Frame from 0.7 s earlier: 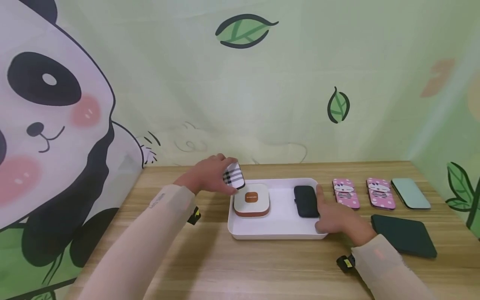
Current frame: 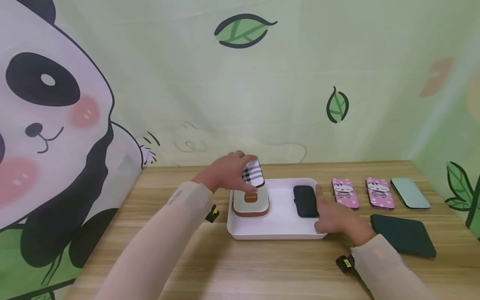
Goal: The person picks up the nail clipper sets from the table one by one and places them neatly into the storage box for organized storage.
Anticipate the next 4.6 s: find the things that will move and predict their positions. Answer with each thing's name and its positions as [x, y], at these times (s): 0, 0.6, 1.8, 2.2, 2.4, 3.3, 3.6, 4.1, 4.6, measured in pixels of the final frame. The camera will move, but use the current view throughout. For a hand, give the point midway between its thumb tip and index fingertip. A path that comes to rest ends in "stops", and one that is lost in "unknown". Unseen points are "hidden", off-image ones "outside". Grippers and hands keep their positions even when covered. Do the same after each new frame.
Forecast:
black and white plaid nail clipper case: [253, 174] [266, 174] [282, 187] [283, 192] [283, 194] [285, 200] stops
left hand: [254, 172] [266, 173] [280, 186] [281, 190] [281, 191] [281, 198] [283, 200] stops

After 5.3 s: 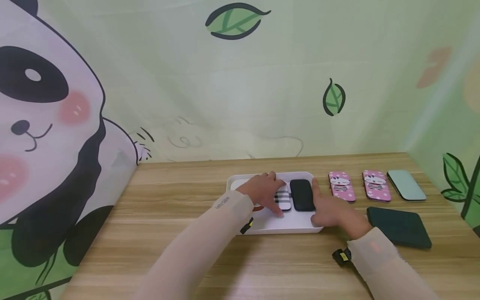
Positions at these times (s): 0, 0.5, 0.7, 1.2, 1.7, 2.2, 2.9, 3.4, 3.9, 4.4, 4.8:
left hand: [278, 196] [280, 192] [280, 191] [270, 182] [253, 177] [242, 176] [226, 179] [221, 180] [219, 182] [218, 181] [219, 176]

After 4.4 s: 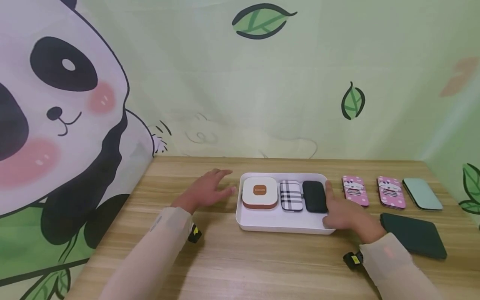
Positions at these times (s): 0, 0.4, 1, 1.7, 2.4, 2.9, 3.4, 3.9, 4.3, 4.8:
left hand: [232, 177] [234, 172] [245, 164] [253, 159] [255, 171] [247, 170] [248, 172] [250, 173] [251, 176] [252, 182]
right hand: [316, 196] [315, 196] [315, 196] [315, 196] [316, 195] [316, 193] [317, 186] [317, 167] [323, 166] [337, 183]

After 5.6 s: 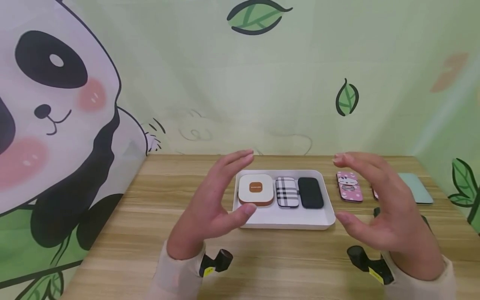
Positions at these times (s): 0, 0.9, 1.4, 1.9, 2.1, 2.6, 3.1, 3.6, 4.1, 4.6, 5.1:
left hand: [250, 178] [250, 164] [246, 168] [245, 173] [244, 176] [241, 179] [239, 184] [237, 186] stops
right hand: [330, 183] [329, 182] [332, 180] [330, 180] [329, 180] [326, 180] [323, 181] [320, 180] [313, 179] [312, 172] [316, 173]

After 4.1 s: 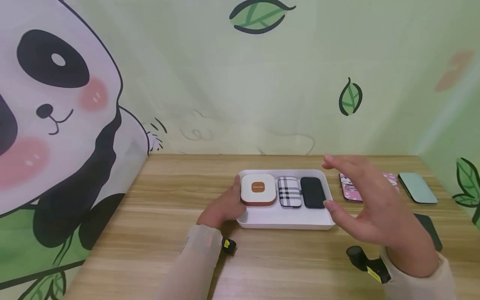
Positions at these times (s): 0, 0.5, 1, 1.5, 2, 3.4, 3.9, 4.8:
large dark green nail clipper case: [427, 229] [427, 229] [427, 229] [427, 229] [427, 229] [405, 230] [406, 230] [371, 202]
right hand: [317, 180] [316, 173] [320, 173] [339, 175] [351, 185] [375, 219] [374, 219] [346, 194]

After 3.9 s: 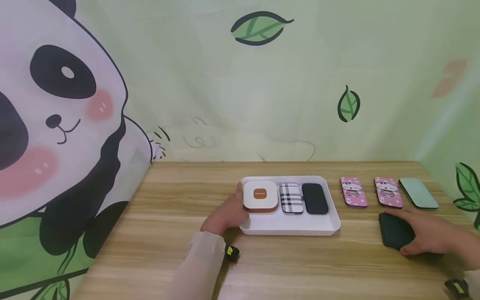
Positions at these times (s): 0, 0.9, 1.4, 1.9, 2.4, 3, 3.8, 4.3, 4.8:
large dark green nail clipper case: [407, 233] [372, 206] [349, 195] [322, 190] [299, 192] [279, 191] [265, 194] [261, 193] [257, 191]
right hand: [376, 224] [347, 199] [327, 191] [304, 186] [284, 188] [266, 188] [253, 190] [250, 190] [247, 189]

